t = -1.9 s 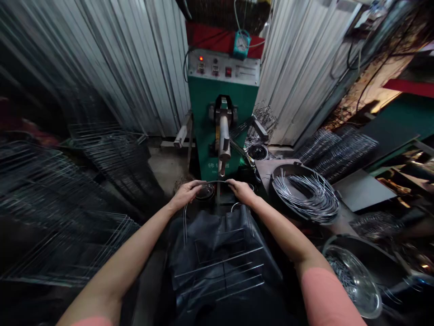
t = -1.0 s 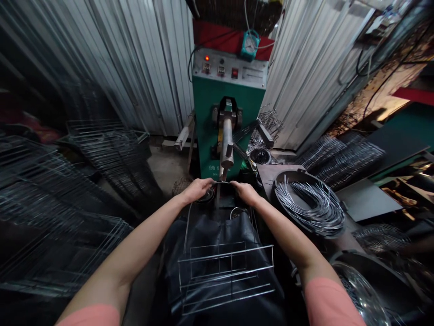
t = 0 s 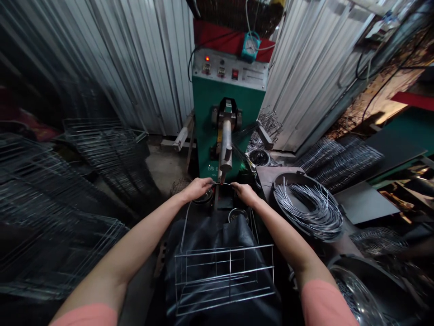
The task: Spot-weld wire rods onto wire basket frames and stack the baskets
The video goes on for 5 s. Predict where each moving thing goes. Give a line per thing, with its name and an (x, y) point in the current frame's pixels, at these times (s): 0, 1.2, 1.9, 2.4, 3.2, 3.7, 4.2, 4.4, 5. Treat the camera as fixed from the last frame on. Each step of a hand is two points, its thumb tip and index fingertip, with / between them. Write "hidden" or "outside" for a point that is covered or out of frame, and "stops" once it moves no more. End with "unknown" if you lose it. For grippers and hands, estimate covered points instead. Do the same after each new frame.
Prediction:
wire basket with arched handle: (224, 276) (218, 273) (217, 273) (216, 265) (195, 267) (198, 245) (199, 238) (201, 241) (201, 248)
left hand: (212, 185)/(215, 187) (210, 185)/(213, 185) (197, 194)/(199, 188) (179, 284)/(187, 282) (185, 280)/(174, 278) (193, 253)/(182, 253) (193, 244)/(185, 245) (179, 250)/(171, 248) (224, 223)/(222, 224)
right hand: (233, 188)/(229, 185) (231, 188)/(231, 190) (248, 194)/(245, 193) (331, 287)/(328, 287) (304, 257)/(302, 256) (230, 207)/(231, 215) (226, 200)/(226, 208) (227, 204)/(227, 212) (231, 209)/(229, 217)

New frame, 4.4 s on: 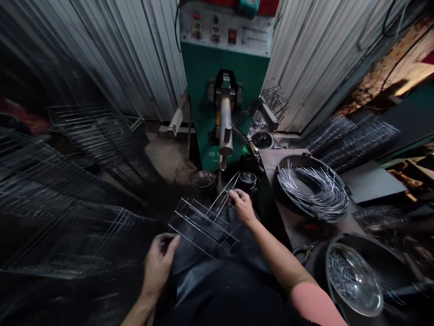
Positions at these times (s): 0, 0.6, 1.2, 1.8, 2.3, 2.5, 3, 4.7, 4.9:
wire basket with arched handle: (205, 227) (205, 234) (204, 217) (204, 202) (202, 200) (203, 202) (213, 217) (202, 213) (207, 217)
short wire piece: (229, 192) (232, 196) (228, 183) (227, 172) hidden hidden hidden hidden hidden
left hand: (183, 236)/(176, 235) (227, 209)/(225, 210) (226, 191)/(221, 189) (224, 176)/(221, 174) (222, 176)/(216, 175) (222, 175)/(215, 174) (222, 179)/(217, 175) (196, 218)/(186, 216) (201, 223)/(192, 224)
right hand: (229, 190)/(230, 198) (233, 195)/(232, 203) (229, 180)/(230, 188) (228, 167)/(228, 174) (229, 209)/(229, 215) (226, 205)/(227, 212) (227, 206)/(227, 213) (355, 262)/(359, 273) (306, 222)/(304, 225)

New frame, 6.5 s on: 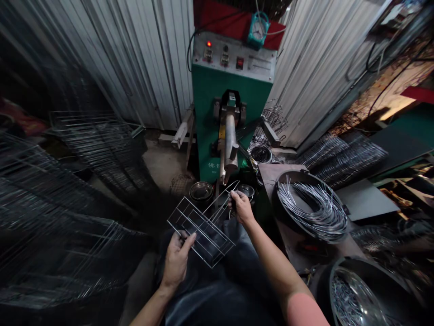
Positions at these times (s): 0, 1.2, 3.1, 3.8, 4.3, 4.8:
wire basket with arched handle: (201, 232) (198, 220) outside outside outside hidden
rectangular wire basket frame: hidden hidden outside (53, 264) (10, 250) (185, 278)
left hand: (195, 234)/(187, 236) (195, 221)/(188, 225) outside (38, 265)/(43, 262) outside (156, 241)/(158, 224)
right hand: (231, 191)/(231, 198) (224, 222)/(223, 230) unknown

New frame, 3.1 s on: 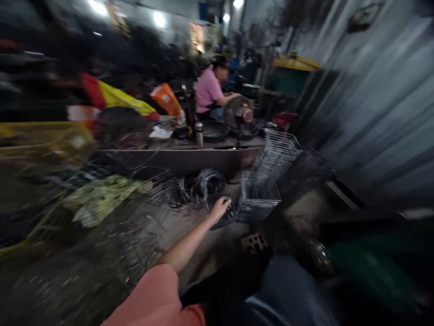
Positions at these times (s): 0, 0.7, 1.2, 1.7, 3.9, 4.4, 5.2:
wire basket with arched handle: (222, 214) (232, 216) (232, 216) hidden hidden hidden hidden
rectangular wire basket frame: (259, 190) (263, 196) (284, 187) outside hidden hidden outside
left hand: (232, 200)/(232, 201) (261, 191)/(260, 192) (276, 178)/(277, 177) (381, 279)/(389, 272) unknown

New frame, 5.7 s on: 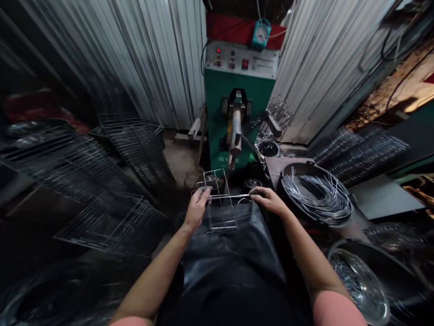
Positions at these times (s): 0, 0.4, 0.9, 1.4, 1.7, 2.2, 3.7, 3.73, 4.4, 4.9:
rectangular wire basket frame: (218, 199) (222, 205) (216, 203) (202, 184) (215, 184) (223, 180) stops
pair of curved wire rods: (243, 197) (236, 204) (246, 186) (256, 179) (242, 176) (243, 176) (244, 171) stops
left hand: (209, 188)/(212, 190) (220, 200)/(218, 194) (211, 198)/(209, 192) (198, 182)/(192, 176) (212, 178)/(207, 175) (220, 176)/(216, 173) (222, 171)/(217, 168) stops
right hand: (251, 196)/(248, 196) (239, 205)/(237, 205) (252, 186)/(247, 185) (260, 174)/(258, 173) (248, 174)/(245, 174) (245, 173)/(243, 174) (246, 169)/(245, 171) (246, 169)/(245, 171) (245, 168)/(245, 171) (236, 179)/(232, 179)

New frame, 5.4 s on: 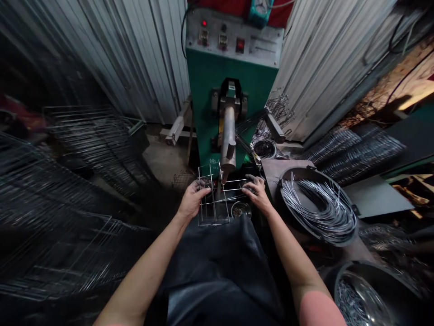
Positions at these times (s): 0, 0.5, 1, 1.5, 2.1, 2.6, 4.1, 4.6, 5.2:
rectangular wire basket frame: (214, 195) (213, 192) (213, 190) (209, 191) (166, 232) (193, 295) (185, 253) (209, 210) (216, 201)
pair of curved wire rods: (239, 185) (239, 183) (240, 178) (238, 179) (237, 210) (255, 200) (213, 229) (237, 198) (238, 191)
left hand: (211, 189)/(204, 185) (212, 186)/(204, 182) (211, 181)/(204, 177) (211, 180)/(205, 177) (162, 223)/(157, 211) (171, 253)/(172, 258) (181, 244)/(175, 235) (207, 204)/(200, 190) (213, 194)/(206, 180)
right hand: (242, 189)/(241, 189) (241, 186)/(241, 188) (241, 182)/(241, 183) (241, 181)/(241, 183) (266, 204)/(267, 187) (243, 296)/(235, 291) (197, 223)/(201, 209) (236, 191)/(230, 191) (237, 184)/(233, 184)

